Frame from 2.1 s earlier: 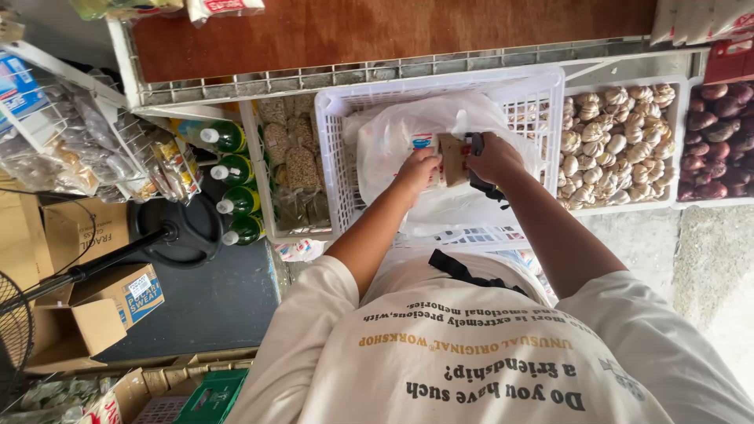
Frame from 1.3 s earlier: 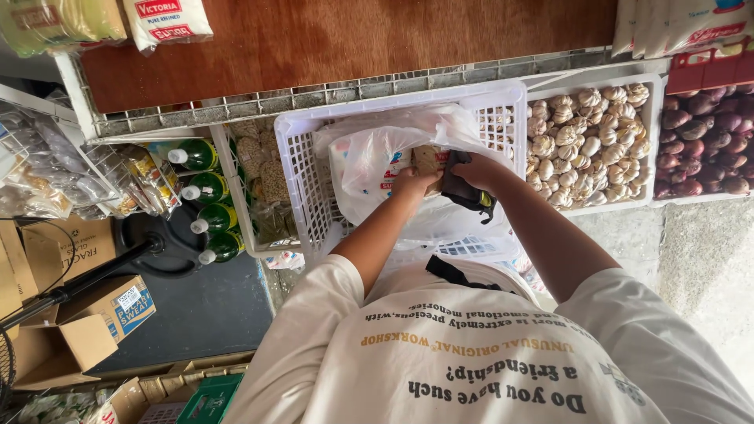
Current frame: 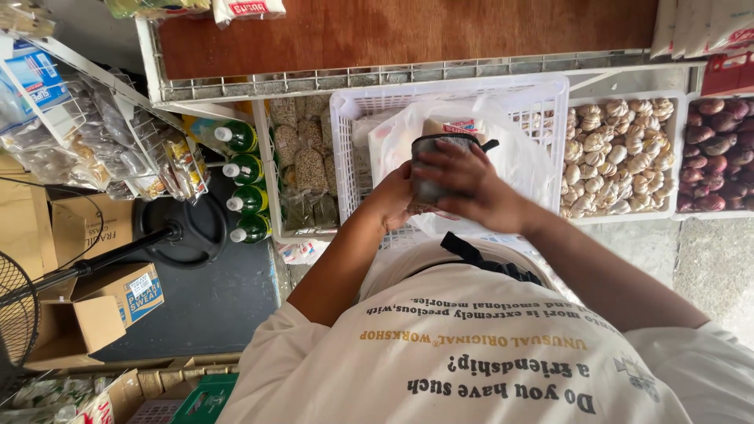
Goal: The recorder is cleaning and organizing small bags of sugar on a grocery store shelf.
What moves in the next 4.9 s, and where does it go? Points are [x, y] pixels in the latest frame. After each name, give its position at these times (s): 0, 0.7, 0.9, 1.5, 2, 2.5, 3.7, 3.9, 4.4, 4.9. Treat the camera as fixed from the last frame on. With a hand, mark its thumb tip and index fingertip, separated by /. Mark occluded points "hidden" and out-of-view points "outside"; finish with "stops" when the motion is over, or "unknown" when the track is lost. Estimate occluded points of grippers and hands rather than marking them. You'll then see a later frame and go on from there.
dark gray cleaning cloth: [442, 165] [487, 117] [531, 117] [521, 171] [475, 213] [442, 170] [242, 134] [250, 128] [261, 121] [399, 110]
brown sugar bag: [454, 132] [460, 181] [469, 163] [465, 183] [444, 162] [373, 117] [161, 75] [171, 72] [179, 73] [164, 73]
left hand: [437, 177]/[441, 168] [457, 190]/[463, 166] [457, 188]/[464, 155] [440, 150]/[425, 104] [440, 94]/[438, 92] [336, 55]/[349, 43] [188, 118]/[159, 81] [194, 112]/[166, 77] [196, 106]/[167, 76] [315, 138]/[301, 117]
right hand: [441, 206]/[419, 170] [491, 102]/[479, 101] [543, 92]/[505, 96] [501, 161]/[481, 120] [488, 179]/[449, 140] [434, 131]/[414, 116] [209, 117]/[212, 112] [216, 112]/[227, 106] [224, 116]/[245, 102] [412, 91]/[400, 96]

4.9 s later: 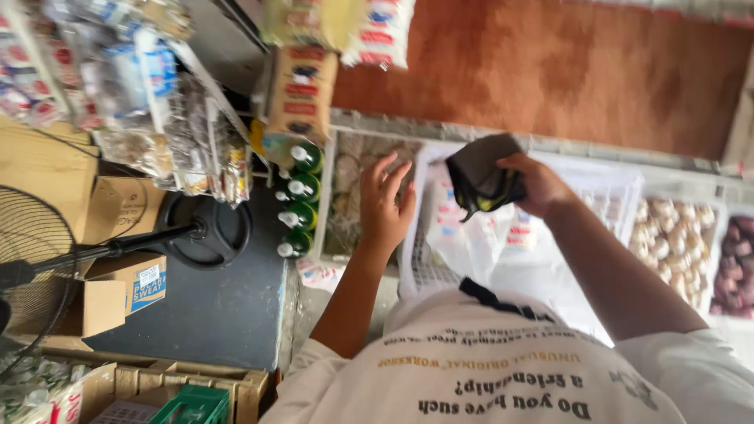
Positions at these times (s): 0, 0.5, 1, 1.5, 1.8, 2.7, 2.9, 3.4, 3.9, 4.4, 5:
dark gray cleaning cloth: [483, 173] [537, 225] [495, 231] [476, 248] [475, 255] [532, 255] [579, 230] [559, 193] [538, 245] [600, 265] [576, 265]
small white sugar bag: hidden hidden [476, 219] [473, 220] [463, 236] [505, 231] [527, 235] [533, 240] [536, 186] [592, 230] [571, 205]
white plastic bag: [483, 230] [496, 222] [485, 222] [476, 229] [481, 233] stops
left hand: [411, 186]/[406, 165] [517, 256]/[526, 250] [448, 230]/[439, 213] [450, 260]/[451, 254] [455, 264]/[454, 245] [496, 210]/[511, 210] [511, 208]/[525, 199] [493, 169]/[540, 174] [511, 167]/[533, 166] [573, 207]/[589, 178] [559, 180]/[564, 169]
right hand: [502, 160]/[487, 161] [550, 218]/[539, 213] [500, 229]/[508, 211] [474, 230]/[478, 234] [475, 229]/[478, 225] [534, 231]/[522, 227] [579, 221]/[573, 217] [533, 231]/[532, 188] [525, 284]/[518, 255] [640, 241]/[585, 206] [595, 228]/[566, 213]

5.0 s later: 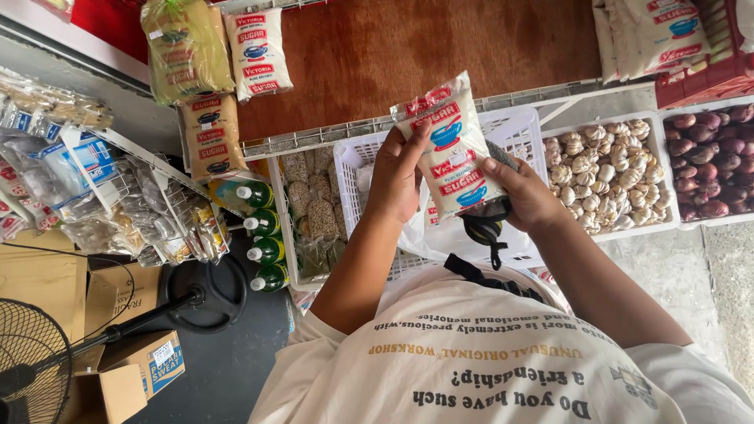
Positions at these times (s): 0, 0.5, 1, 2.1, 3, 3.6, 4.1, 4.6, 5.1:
dark gray cleaning cloth: [492, 200] [480, 215] [533, 190] [617, 28] [602, 41] [615, 47] [462, 239] [487, 235] [488, 214]
small white sugar bag: [448, 147] [463, 138] [536, 101] outside outside outside stops
white plastic bag: [436, 218] [436, 218] [436, 218] [436, 218] [436, 218] [436, 218] [431, 195] [424, 195] [422, 181]
left hand: [421, 130]/[430, 121] [438, 121]/[441, 102] [519, 103]/[513, 86] outside [624, 9]/outside [569, 75]/[568, 28] [444, 207]/[444, 196] [415, 239]/[419, 211] [413, 236]/[425, 213]
right hand: [488, 162]/[471, 160] [491, 189]/[478, 165] [552, 155]/[533, 150] [616, 29]/outside [599, 45]/outside [605, 57]/[638, 10] [449, 215]/[450, 214] [474, 214]/[472, 201] [452, 221]/[442, 216]

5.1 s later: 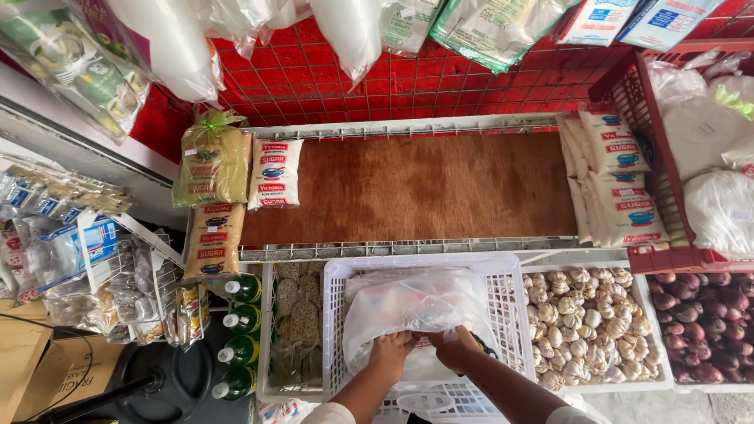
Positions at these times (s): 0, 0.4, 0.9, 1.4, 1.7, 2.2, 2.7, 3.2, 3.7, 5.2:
dark gray cleaning cloth: [481, 345] [489, 332] [493, 327] [466, 354] [467, 344] [478, 269] [420, 281] [479, 306] [455, 356] [505, 349]
small white sugar bag: [422, 339] [424, 336] [424, 332] [424, 326] [431, 320] [426, 308] [418, 302] [407, 283] [439, 323] [467, 292]
white plastic bag: [415, 320] [416, 322] [431, 332] stops
left hand: [401, 358]/[416, 335] [404, 361]/[419, 335] [411, 362]/[416, 338] [435, 346]/[424, 315] [419, 326]/[426, 314] [394, 276]/[432, 278] [386, 266]/[427, 268] [371, 264]/[410, 259] [426, 289]/[422, 258] [451, 260]/[457, 262]
right hand: [443, 348]/[434, 340] [448, 327]/[436, 310] [461, 347]/[462, 337] [439, 327]/[440, 317] [450, 310]/[441, 310] [498, 266]/[492, 256] [425, 320]/[407, 298] [496, 309]/[488, 296] [469, 332]/[435, 304] [501, 317]/[492, 305]

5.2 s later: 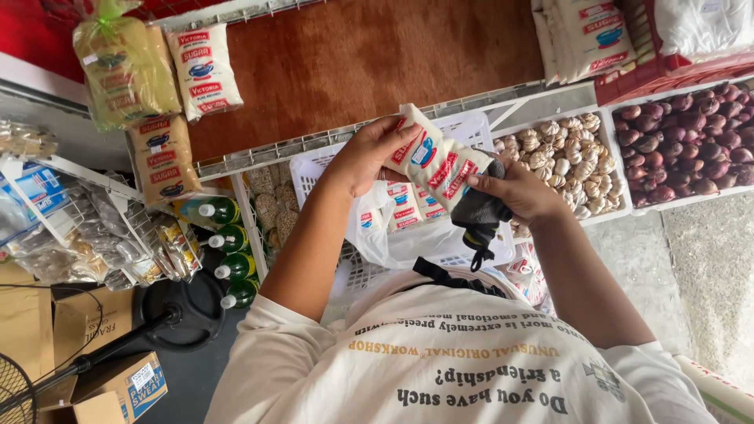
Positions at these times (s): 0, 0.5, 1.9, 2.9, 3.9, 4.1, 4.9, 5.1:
dark gray cleaning cloth: [481, 210] [496, 148] [468, 84] [439, 245] [420, 246] [420, 246] [426, 248] [435, 246]
small white sugar bag: [434, 159] [479, 77] [486, 19] hidden [513, 10] stops
small white sugar bag: [403, 206] [403, 206] [403, 206] [404, 220] [404, 225] [405, 224] [403, 218] [404, 211]
left hand: [411, 126]/[419, 130] [460, 65]/[457, 60] [486, 27]/[474, 4] [389, 235]/[392, 209] [398, 215]/[402, 215] [400, 217]/[404, 217] [398, 218]/[400, 225] [400, 208]/[410, 206]
right hand: [473, 179]/[464, 171] [507, 105]/[493, 103] [496, 42]/[495, 47] [426, 232]/[422, 228] [416, 229]/[416, 233] [413, 228]/[414, 233] [418, 220]/[415, 227] [427, 222]/[421, 232]

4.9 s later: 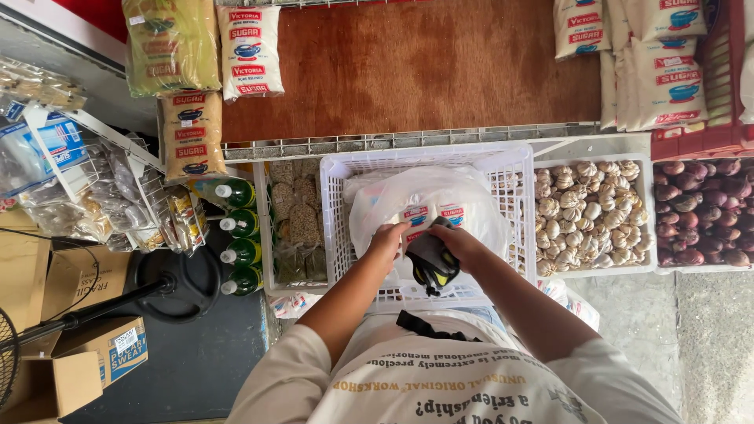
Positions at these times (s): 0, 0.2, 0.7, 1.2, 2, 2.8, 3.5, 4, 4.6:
dark gray cleaning cloth: [432, 259] [444, 261] [548, 146] [398, 195] [467, 253] [458, 266] [497, 240] [534, 209] [542, 165]
small white sugar bag: [415, 224] [418, 220] [431, 186] [400, 161] [450, 212] [418, 185] [499, 153] [545, 126] [543, 110]
left hand: [409, 224]/[409, 230] [415, 215]/[424, 214] [407, 186]/[426, 170] [346, 160]/[401, 159] [435, 214]/[441, 181] [399, 163]/[415, 148] [476, 117]/[500, 121] [518, 97]/[523, 93] [518, 93]/[519, 89]
right hand: [430, 229]/[424, 235] [441, 236]/[432, 244] [551, 150]/[552, 137] [401, 247]/[381, 214] [486, 210]/[451, 197] [470, 228]/[451, 234] [516, 209]/[496, 206] [555, 177]/[538, 179] [563, 139]/[549, 141]

